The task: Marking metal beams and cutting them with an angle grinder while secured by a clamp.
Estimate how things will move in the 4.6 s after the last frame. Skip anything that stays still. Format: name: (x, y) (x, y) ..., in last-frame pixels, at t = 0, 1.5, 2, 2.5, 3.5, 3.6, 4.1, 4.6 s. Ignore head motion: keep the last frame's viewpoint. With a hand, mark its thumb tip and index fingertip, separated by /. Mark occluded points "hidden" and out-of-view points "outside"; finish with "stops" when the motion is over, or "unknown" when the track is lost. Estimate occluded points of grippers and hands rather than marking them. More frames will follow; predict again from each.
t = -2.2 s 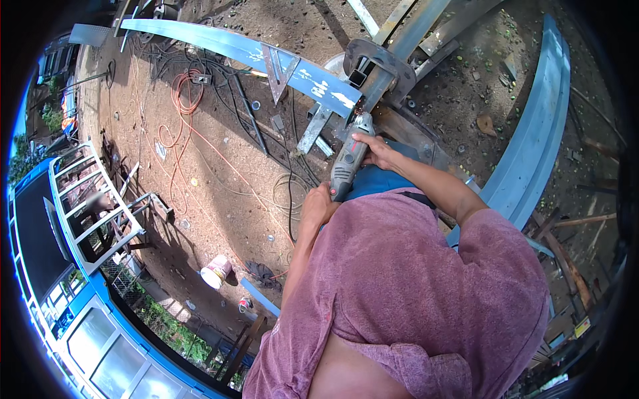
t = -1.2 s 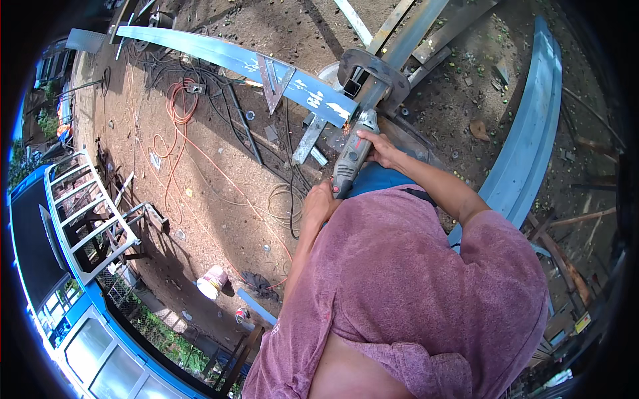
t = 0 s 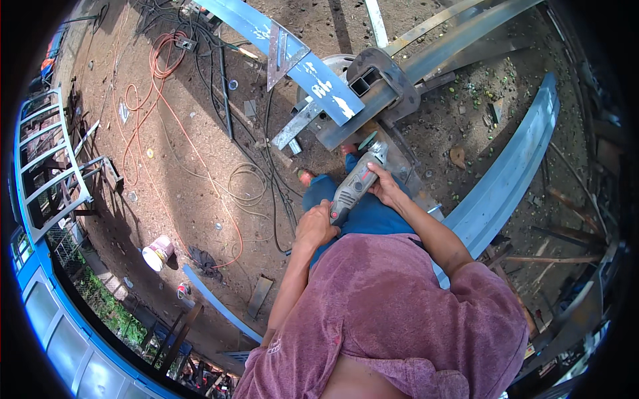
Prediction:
grey angle grinder: (357, 183) (339, 164) (339, 165) (338, 166) (340, 165) (339, 164) (343, 159) (345, 158)
left hand: (338, 231)/(326, 207) (314, 200)/(309, 191) (315, 201)/(311, 193) (314, 202)/(310, 194) (315, 201)/(310, 193) (315, 200)/(310, 192) (318, 195)/(313, 187) (320, 193)/(316, 186)
right hand: (370, 164)/(362, 168) (347, 155)/(343, 152) (347, 158)/(344, 155) (347, 159)/(343, 155) (348, 159)/(344, 154) (348, 158)/(344, 153) (351, 152)/(348, 149) (354, 150)/(351, 146)

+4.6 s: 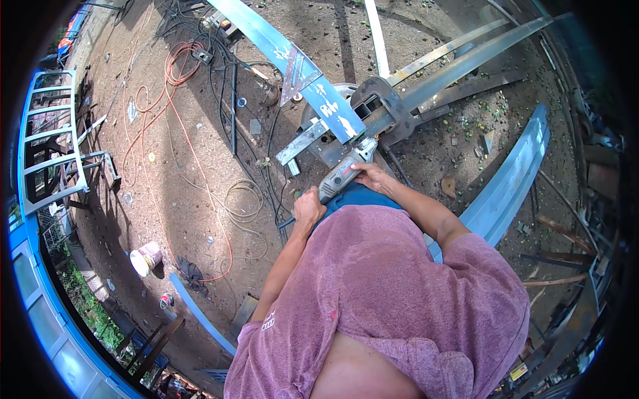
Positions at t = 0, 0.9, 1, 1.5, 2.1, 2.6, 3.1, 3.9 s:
left hand: (318, 203)/(315, 197) (313, 213)/(310, 205) (313, 215)/(309, 207) (314, 212)/(311, 205) (314, 211)/(311, 205) (314, 210)/(311, 204) (315, 207)/(312, 202) (320, 203)/(317, 196)
right hand: (353, 166)/(349, 163) (344, 174)/(341, 171) (344, 176)/(341, 173) (345, 174)/(342, 171) (345, 173)/(342, 168) (345, 173)/(342, 169) (347, 171)/(344, 167) (353, 165)/(349, 163)

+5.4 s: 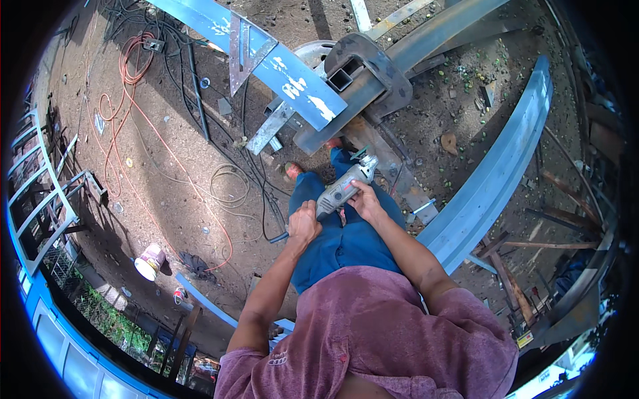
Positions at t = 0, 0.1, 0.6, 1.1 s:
grey angle grinder: (344, 187) (348, 184) (373, 201) (387, 189)
left hand: (313, 221)/(313, 209) (314, 213)/(315, 201) (336, 210)/(353, 192) (263, 230)/(269, 214)
right hand: (353, 182)/(349, 180) (354, 179)/(350, 176) (380, 198)/(376, 195) (399, 185)/(398, 184)

